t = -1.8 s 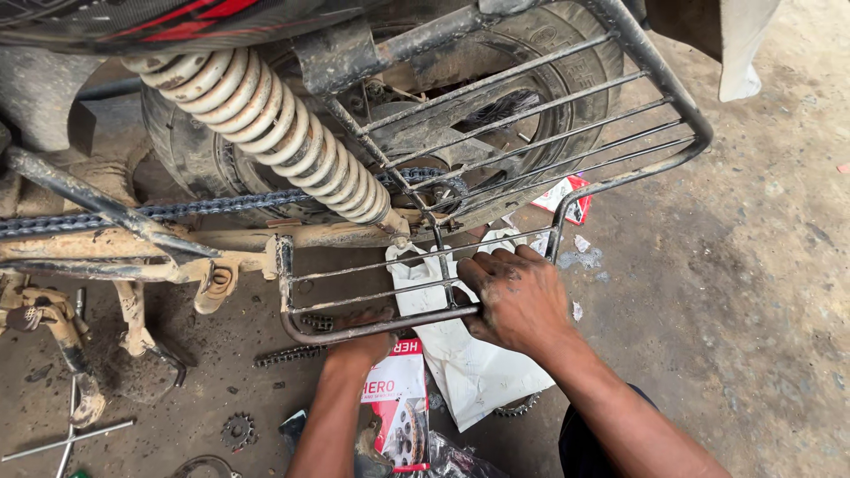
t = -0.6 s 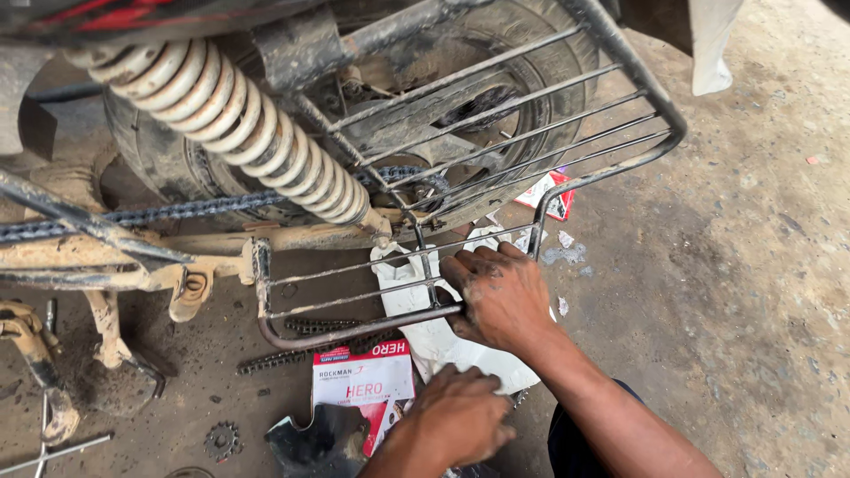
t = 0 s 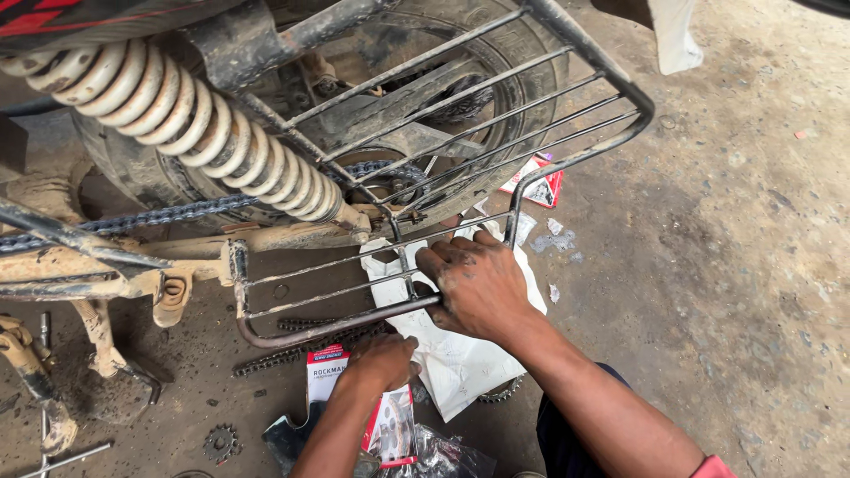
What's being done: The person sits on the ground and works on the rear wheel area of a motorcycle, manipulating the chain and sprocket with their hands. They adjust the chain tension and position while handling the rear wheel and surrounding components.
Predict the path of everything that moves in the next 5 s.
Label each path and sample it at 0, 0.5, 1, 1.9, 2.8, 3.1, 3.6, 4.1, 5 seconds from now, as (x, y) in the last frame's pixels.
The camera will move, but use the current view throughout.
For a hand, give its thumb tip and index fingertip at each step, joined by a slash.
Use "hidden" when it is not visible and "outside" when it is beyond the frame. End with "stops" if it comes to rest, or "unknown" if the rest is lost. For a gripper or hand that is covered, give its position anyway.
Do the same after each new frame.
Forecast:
left hand: (419, 369)/(413, 347) (407, 357)/(400, 332) (404, 358)/(397, 331) (402, 356)/(397, 332) (404, 352)/(399, 334) (402, 351)/(399, 331) (399, 353)/(394, 332) (392, 353)/(387, 324) (384, 345)/(384, 322)

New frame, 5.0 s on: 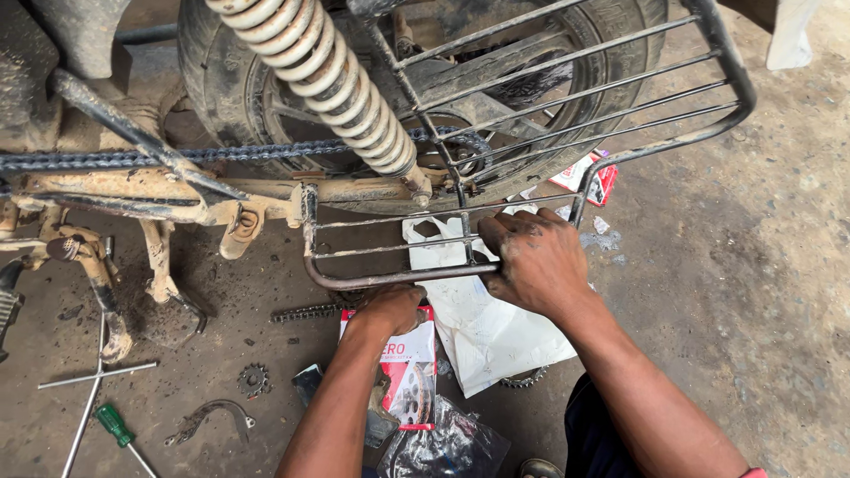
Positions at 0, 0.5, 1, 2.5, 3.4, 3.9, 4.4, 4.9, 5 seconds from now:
left hand: (418, 314)/(420, 293) (416, 311)/(419, 295) (421, 313)/(419, 296) (399, 318)/(394, 294) (400, 322)/(395, 295) (409, 323)/(405, 295) (348, 252)/(342, 246) (337, 216)/(316, 201) (347, 211)/(322, 191)
right hand: (491, 273)/(493, 237) (495, 267)/(491, 222) (493, 265)/(496, 232) (468, 287)/(471, 239) (469, 288)/(474, 242) (482, 288)/(475, 233) (485, 285)/(488, 244) (489, 281)/(491, 241) (488, 277)/(488, 238)

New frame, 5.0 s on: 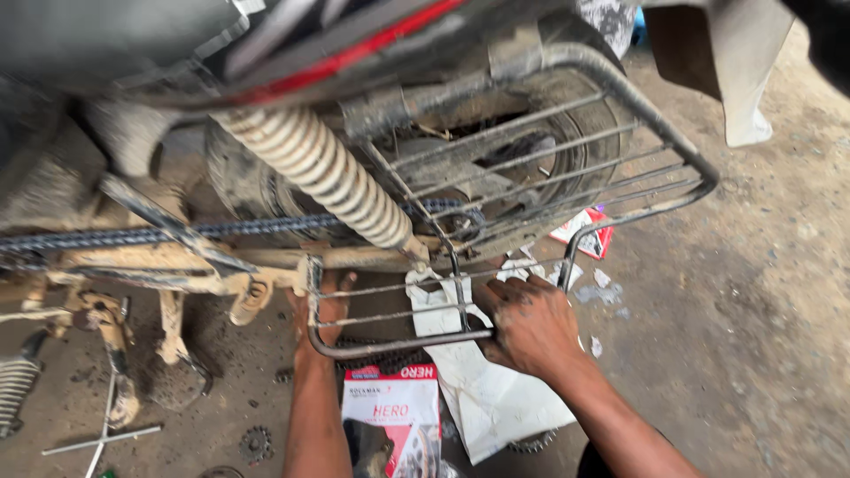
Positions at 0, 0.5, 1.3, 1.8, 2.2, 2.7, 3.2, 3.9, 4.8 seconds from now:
left hand: (352, 273)/(329, 254) (344, 258)/(326, 238) (341, 272)/(342, 258) (344, 265)/(341, 250) (348, 266)/(341, 255) (345, 267)/(341, 257) (347, 263)/(346, 260) (349, 262)/(342, 259) (344, 260)/(334, 256)

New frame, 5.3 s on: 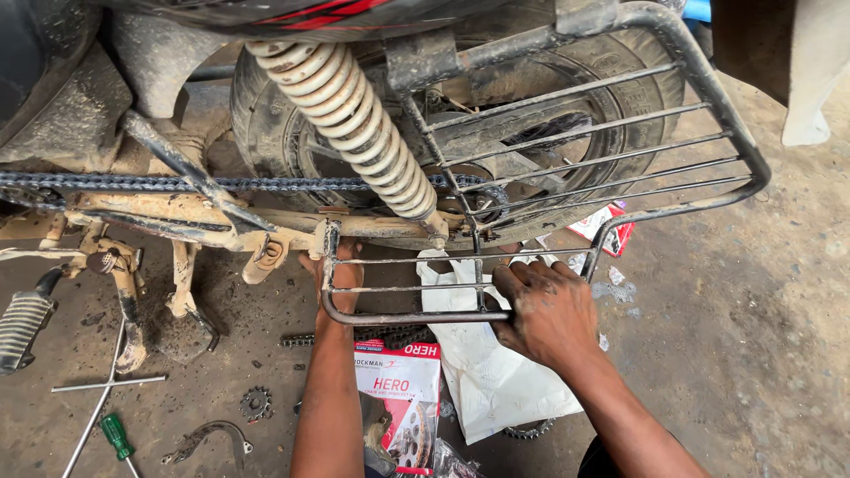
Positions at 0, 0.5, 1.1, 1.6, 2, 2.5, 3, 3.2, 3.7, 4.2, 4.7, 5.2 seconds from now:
left hand: (355, 237)/(352, 227) (368, 235)/(354, 230) (372, 235)/(356, 218) (360, 243)/(355, 224) (363, 250)/(354, 226) (364, 258)/(353, 228) (360, 240)/(361, 224) (363, 258)/(351, 231) (361, 253)/(350, 231) (364, 260)/(352, 234) (365, 256)/(354, 231) (370, 254)/(353, 231)

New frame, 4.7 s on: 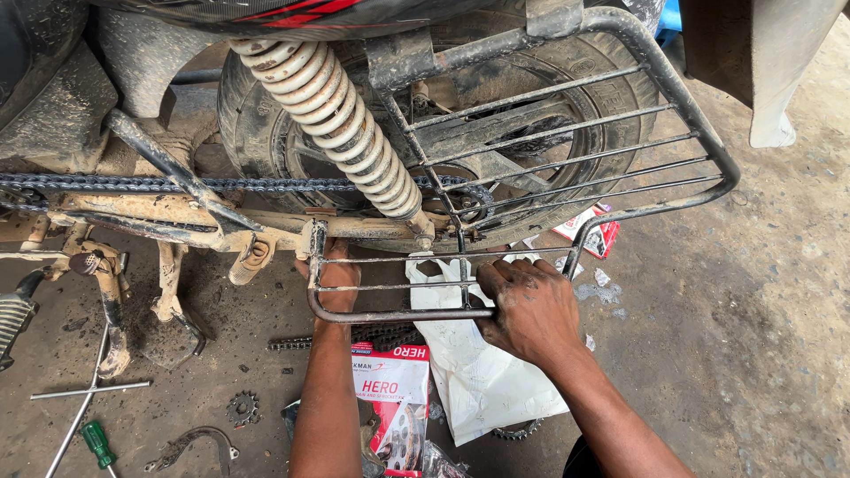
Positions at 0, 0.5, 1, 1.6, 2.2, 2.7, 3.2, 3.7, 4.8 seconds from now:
left hand: (353, 258)/(343, 233) (358, 255)/(341, 233) (359, 242)/(352, 237) (345, 244)/(339, 241) (354, 253)/(340, 228) (322, 237)/(350, 223) (321, 239)/(352, 221) (348, 238)/(354, 220) (366, 243)/(354, 224)

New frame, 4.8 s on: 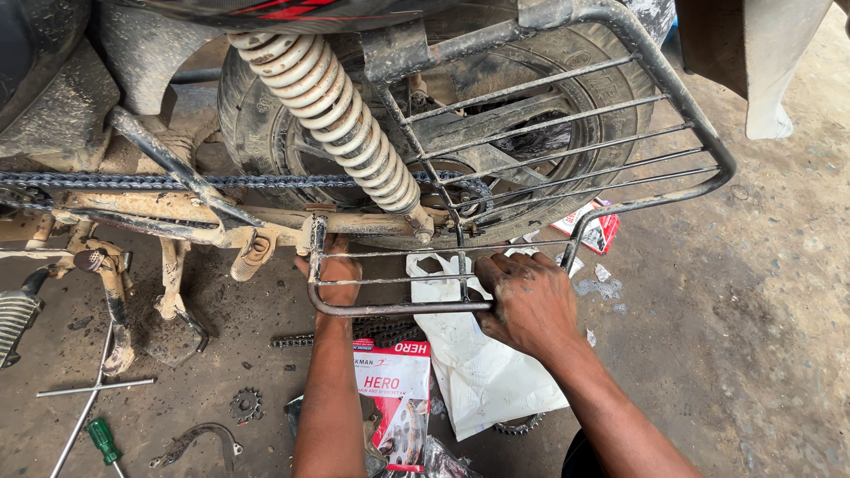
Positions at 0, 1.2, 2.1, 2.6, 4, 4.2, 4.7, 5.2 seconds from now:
left hand: (368, 238)/(355, 220) (352, 262)/(342, 229) (353, 260)/(339, 228) (351, 263)/(340, 230) (354, 262)/(339, 218) (362, 262)/(340, 214) (396, 319)/(383, 289) (429, 364)/(426, 341)
right hand: (482, 304)/(489, 279) (481, 311)/(490, 284) (479, 310)/(487, 283) (482, 311)/(489, 282) (474, 320)/(476, 271) (478, 319)/(476, 270) (474, 285)/(480, 254) (472, 296)/(476, 262)

